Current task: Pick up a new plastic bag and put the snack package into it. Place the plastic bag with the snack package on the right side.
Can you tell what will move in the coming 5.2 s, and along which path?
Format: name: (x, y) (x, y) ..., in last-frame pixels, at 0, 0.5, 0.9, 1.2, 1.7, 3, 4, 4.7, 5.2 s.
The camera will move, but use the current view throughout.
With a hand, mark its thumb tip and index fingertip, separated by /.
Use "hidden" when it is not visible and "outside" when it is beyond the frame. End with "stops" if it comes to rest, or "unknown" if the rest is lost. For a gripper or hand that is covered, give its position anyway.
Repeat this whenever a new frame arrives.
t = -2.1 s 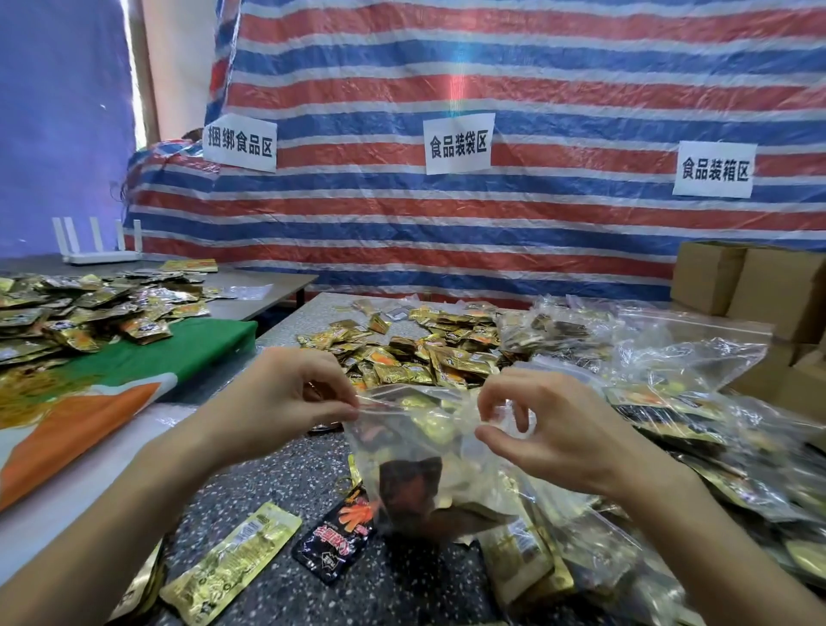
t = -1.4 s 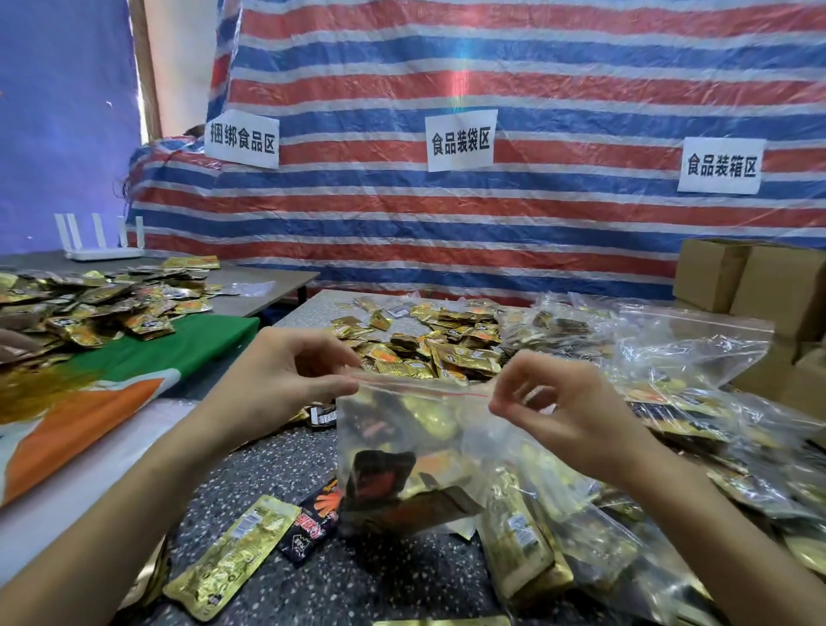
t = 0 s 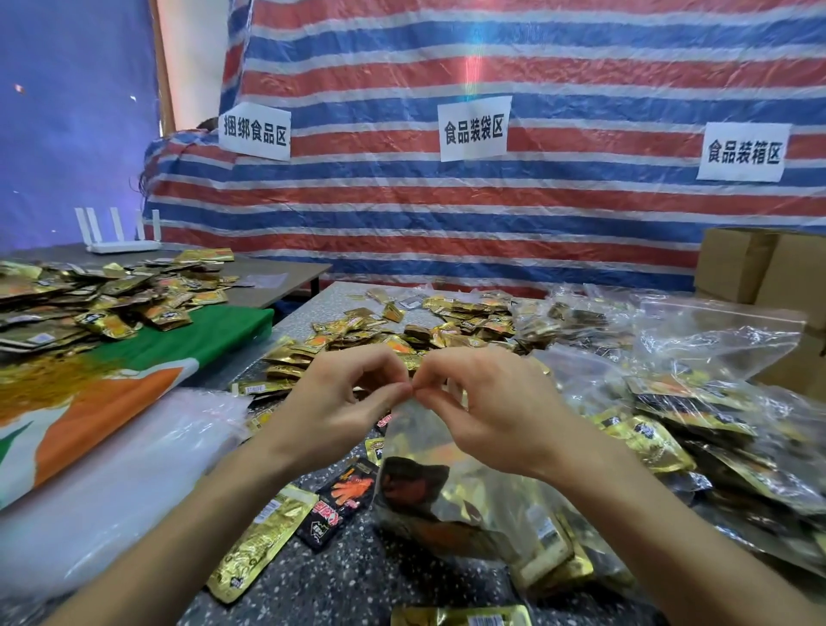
clear zip bag filled with snack packets: (452, 484) (452, 483) (463, 503) (457, 499) (436, 472) (441, 455) (674, 362) (658, 374) (658, 374)
left hand: (413, 388)/(410, 394) (408, 387)/(407, 391) (415, 389)/(416, 396) (412, 381)/(412, 389) (379, 363)/(381, 375) (377, 356)/(387, 367) (443, 437)/(454, 432) (401, 443)/(407, 425) (180, 464)/(170, 488)
right hand: (415, 391)/(410, 394) (442, 400)/(446, 406) (412, 397)/(419, 400) (418, 391)/(424, 397) (477, 396)/(481, 407) (454, 509)/(457, 487) (696, 383)/(747, 348) (466, 407)/(467, 380) (414, 442)/(412, 427)

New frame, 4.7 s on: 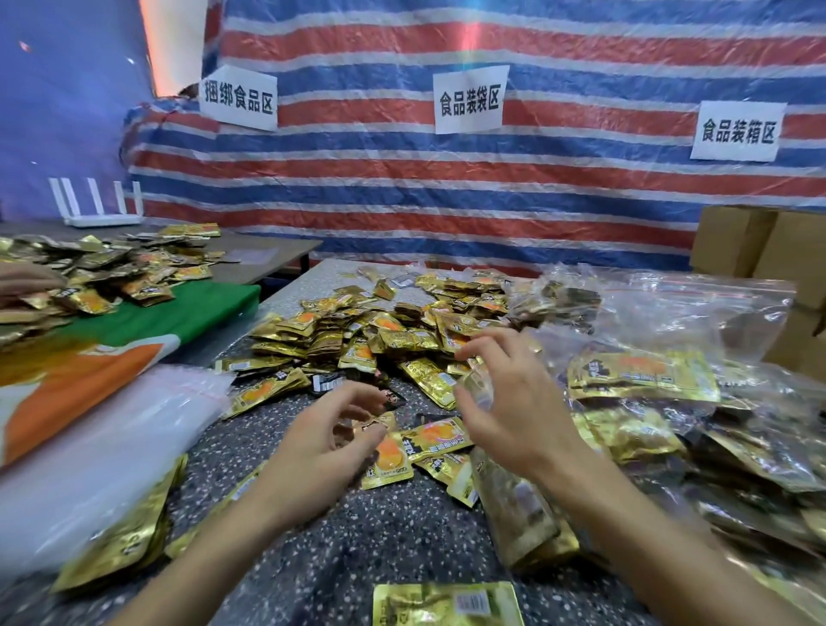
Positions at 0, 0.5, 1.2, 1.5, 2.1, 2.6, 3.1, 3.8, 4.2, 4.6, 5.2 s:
clear zip bag with red seal: hidden (112, 431) (347, 386) (398, 427) (399, 458) (373, 431) (400, 407) (422, 404) (417, 394) (420, 395) (421, 376)
gold snack packet bundle with black logo: hidden hidden hidden hidden (407, 329) (407, 329) (407, 329) (415, 323) (422, 261) (420, 277) (434, 330)
left hand: (385, 421)/(391, 403) (158, 443)/(147, 467) (311, 386)/(331, 364) (339, 323)/(380, 381) (416, 460)/(379, 441) (349, 343)/(342, 369) (384, 318)/(385, 312) (407, 317)/(407, 322) (391, 225)/(393, 231) (418, 259)/(415, 275) (455, 325)/(447, 325)
right hand: (454, 384)/(456, 356) (399, 420)/(398, 405) (380, 371)/(401, 333) (432, 375)/(422, 372) (398, 389)/(409, 442) (411, 442)/(432, 469) (426, 374)/(457, 384) (436, 347)/(448, 367) (447, 346)/(450, 362) (449, 361)/(452, 366) (440, 334)/(447, 345)

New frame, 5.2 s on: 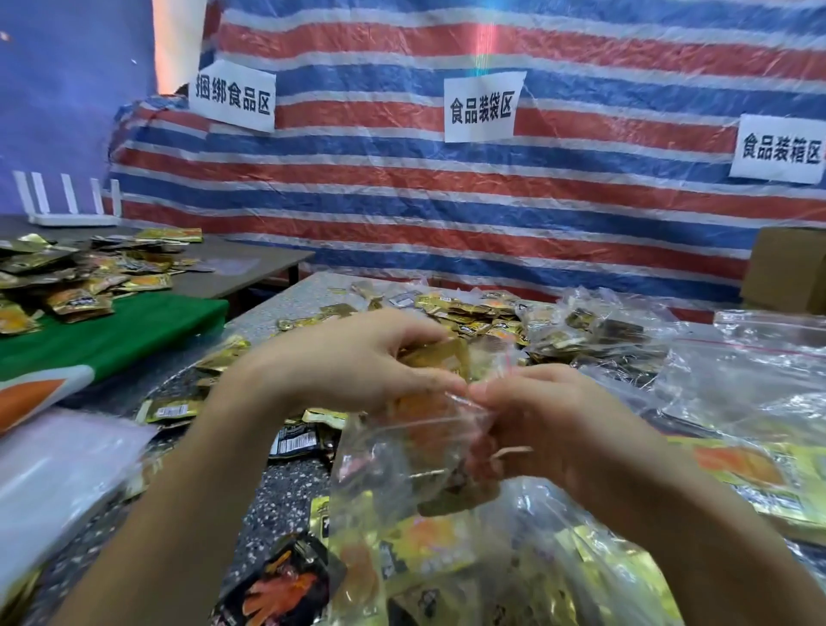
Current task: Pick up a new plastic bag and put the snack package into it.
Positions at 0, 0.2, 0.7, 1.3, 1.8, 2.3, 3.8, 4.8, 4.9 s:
clear zip bag with red seal: (413, 484) (415, 452) (424, 464) (421, 469) (422, 462) (410, 465) (442, 491) (428, 415) (427, 443)
gold snack packet bundle with black logo: (441, 426) (403, 509) (412, 543) (411, 551) (412, 546) (404, 545) (440, 555) (411, 523) (410, 545)
gold snack packet bundle with orange picture: (327, 405) (327, 405) (341, 412) (340, 365) (360, 253) (444, 323) (449, 495) (405, 438) (404, 463)
left hand: (473, 389)/(460, 382) (484, 371)/(457, 345) (340, 428)/(350, 408) (347, 314)/(348, 329) (319, 164)/(330, 189) (456, 266)/(451, 295) (364, 381)/(371, 367) (354, 313)/(355, 332) (351, 345)/(349, 360)
right hand: (450, 406)/(460, 428) (493, 378)/(500, 401) (475, 391)/(491, 419) (461, 409)/(477, 439) (455, 393)/(462, 429) (454, 403)/(467, 426) (503, 421)/(497, 373) (549, 366)/(541, 342) (541, 377)/(533, 357)

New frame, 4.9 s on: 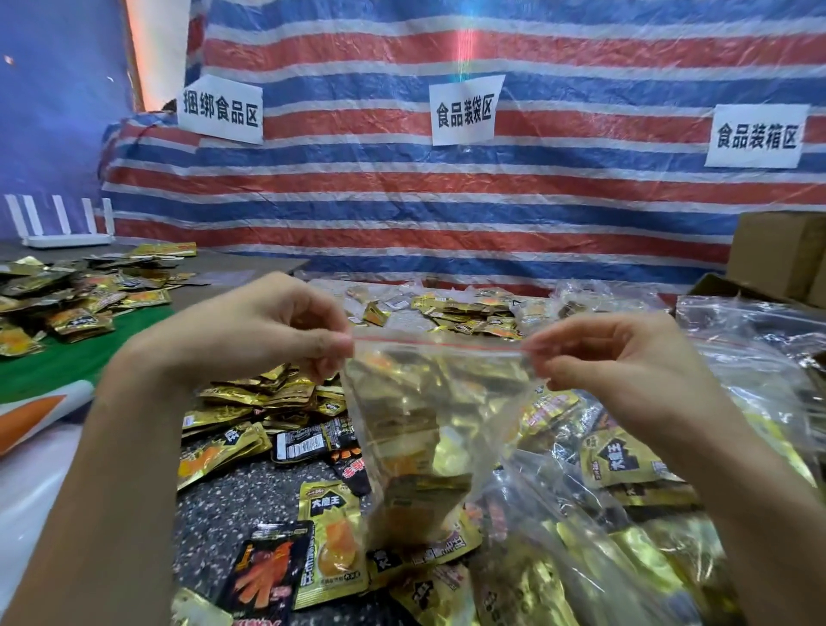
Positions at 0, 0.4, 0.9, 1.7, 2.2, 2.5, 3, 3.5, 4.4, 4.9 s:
clear zip bag with red seal: (429, 432) (430, 428) (441, 438) (433, 453) (433, 456) (428, 460) (411, 454) (412, 446) (408, 433) (412, 432)
gold snack packet bundle with black logo: (416, 510) (420, 507) (428, 511) (425, 523) (425, 520) (419, 527) (396, 533) (389, 522) (383, 501) (386, 503)
gold snack packet bundle with orange picture: (408, 449) (414, 447) (420, 451) (430, 469) (430, 469) (432, 472) (436, 475) (441, 468) (434, 457) (445, 459)
left hand: (352, 346)/(351, 360) (352, 356)/(349, 362) (382, 353)/(379, 355) (411, 361)/(413, 362) (428, 373)/(418, 381) (428, 363)/(414, 376) (396, 347)/(389, 360) (370, 344)/(363, 355) (348, 335)/(346, 345) (347, 330)/(341, 346)
right hand: (531, 365)/(522, 347) (538, 365)/(526, 349) (528, 352)/(520, 310) (415, 359)/(412, 366) (416, 369)/(411, 367) (421, 367)/(422, 368) (438, 369)/(440, 379) (454, 370)/(458, 383) (490, 375)/(514, 398) (506, 369)/(559, 401)

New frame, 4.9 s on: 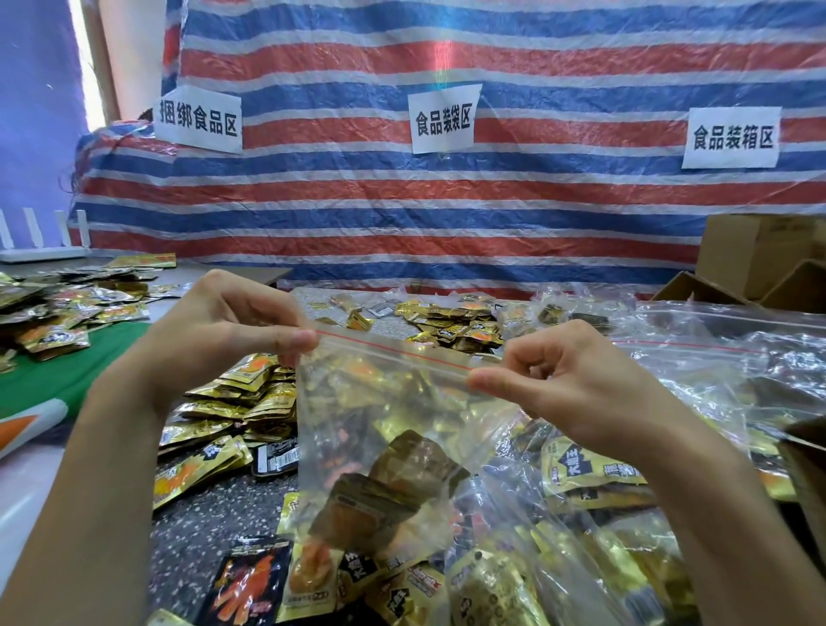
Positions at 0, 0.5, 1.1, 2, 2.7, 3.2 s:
clear zip bag with red seal: (385, 441) (385, 433) (377, 476) (474, 455) (541, 435) (549, 447)
gold snack packet bundle with black logo: (359, 514) (352, 501) (368, 555) hidden hidden hidden
gold snack packet bundle with orange picture: (417, 467) (413, 465) (405, 488) hidden hidden hidden
left hand: (319, 343)/(314, 359) (295, 336)/(293, 349) (364, 406)/(360, 414) (497, 355)/(499, 382) (650, 361)/(662, 372) (634, 491)/(631, 441)
right hand: (474, 377)/(528, 406) (494, 376)/(502, 391) (469, 361)/(475, 376) (501, 355)/(493, 347) (662, 363)/(642, 303) (602, 432)/(595, 459)

